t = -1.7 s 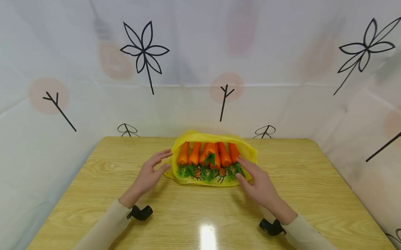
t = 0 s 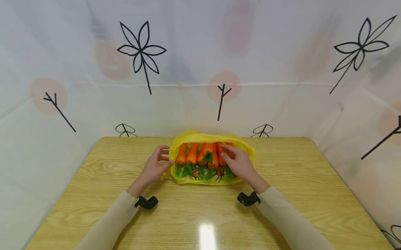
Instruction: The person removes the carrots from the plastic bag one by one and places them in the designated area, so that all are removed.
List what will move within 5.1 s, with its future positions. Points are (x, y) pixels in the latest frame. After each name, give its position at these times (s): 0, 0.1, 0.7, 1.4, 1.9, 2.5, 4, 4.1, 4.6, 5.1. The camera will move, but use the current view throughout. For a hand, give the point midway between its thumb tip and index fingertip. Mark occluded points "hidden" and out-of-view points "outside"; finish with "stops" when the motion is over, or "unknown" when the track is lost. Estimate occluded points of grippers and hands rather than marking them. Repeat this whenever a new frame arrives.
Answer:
orange carrot with broad green leaves: (207, 152) (207, 152) (207, 152) (207, 152) (208, 151) (209, 153) (212, 155) (214, 155) (224, 157) (242, 164)
left hand: (177, 155) (178, 155) (179, 157) (180, 160) (183, 159) (181, 158) (181, 164) stops
right hand: (226, 150) (225, 150) (224, 148) (215, 150) (211, 151) (210, 152) (216, 158) (218, 159) (233, 164) (255, 174)

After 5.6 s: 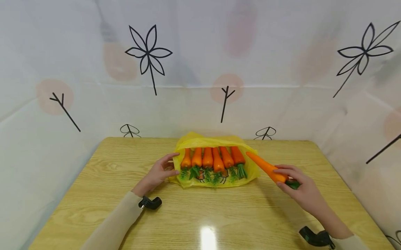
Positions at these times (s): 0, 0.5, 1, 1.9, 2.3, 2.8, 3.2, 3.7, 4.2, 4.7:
orange carrot with broad green leaves: (268, 168) (278, 164) (280, 162) (265, 162) (262, 160) (260, 158) (259, 158) (262, 153) stops
right hand: (281, 178) (296, 174) (296, 170) (279, 170) (275, 164) (274, 161) (273, 162) (275, 161) (274, 160) (260, 162)

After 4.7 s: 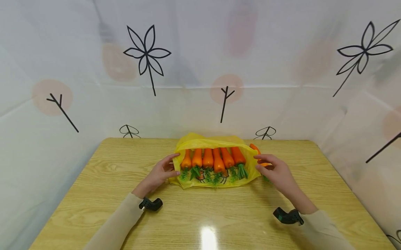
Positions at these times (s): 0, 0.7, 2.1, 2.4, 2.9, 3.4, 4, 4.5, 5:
orange carrot with green stalks: (238, 156) (238, 156) (237, 160) (237, 161) (236, 159) (236, 163) (250, 155) (259, 156) (268, 159)
right hand: (261, 162) (242, 160) (238, 163) (238, 162) (237, 162) (241, 169) (260, 164) (270, 167) (281, 169)

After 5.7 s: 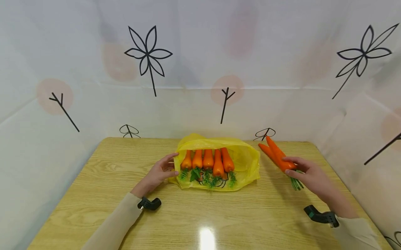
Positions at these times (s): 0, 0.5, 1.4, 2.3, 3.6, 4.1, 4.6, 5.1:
orange carrot with green stalks: (280, 157) (273, 160) (264, 158) (261, 161) stops
right hand: (291, 166) (280, 170) (273, 165) (275, 162) (263, 162) (252, 163) (238, 161) (231, 163)

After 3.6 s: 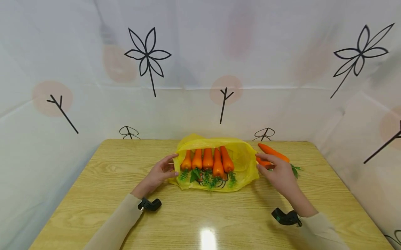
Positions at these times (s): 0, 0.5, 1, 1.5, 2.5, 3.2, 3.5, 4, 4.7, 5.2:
orange carrot with feathery leaves: (227, 160) (227, 160) (227, 160) (227, 161) (228, 162) (233, 166) (240, 172) (252, 165) (273, 153) (287, 152)
right hand: (263, 162) (251, 163) (237, 161) (231, 163) (231, 167) (240, 174) (248, 180) (261, 177) (283, 164) (296, 157)

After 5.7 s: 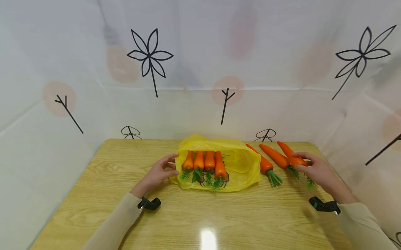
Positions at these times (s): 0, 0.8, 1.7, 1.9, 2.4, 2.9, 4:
orange carrot with feathery leaves: (292, 156) (288, 163) (281, 158) stops
right hand: (300, 160) (297, 167) (289, 164) (289, 164) (295, 164) (293, 162) (252, 170)

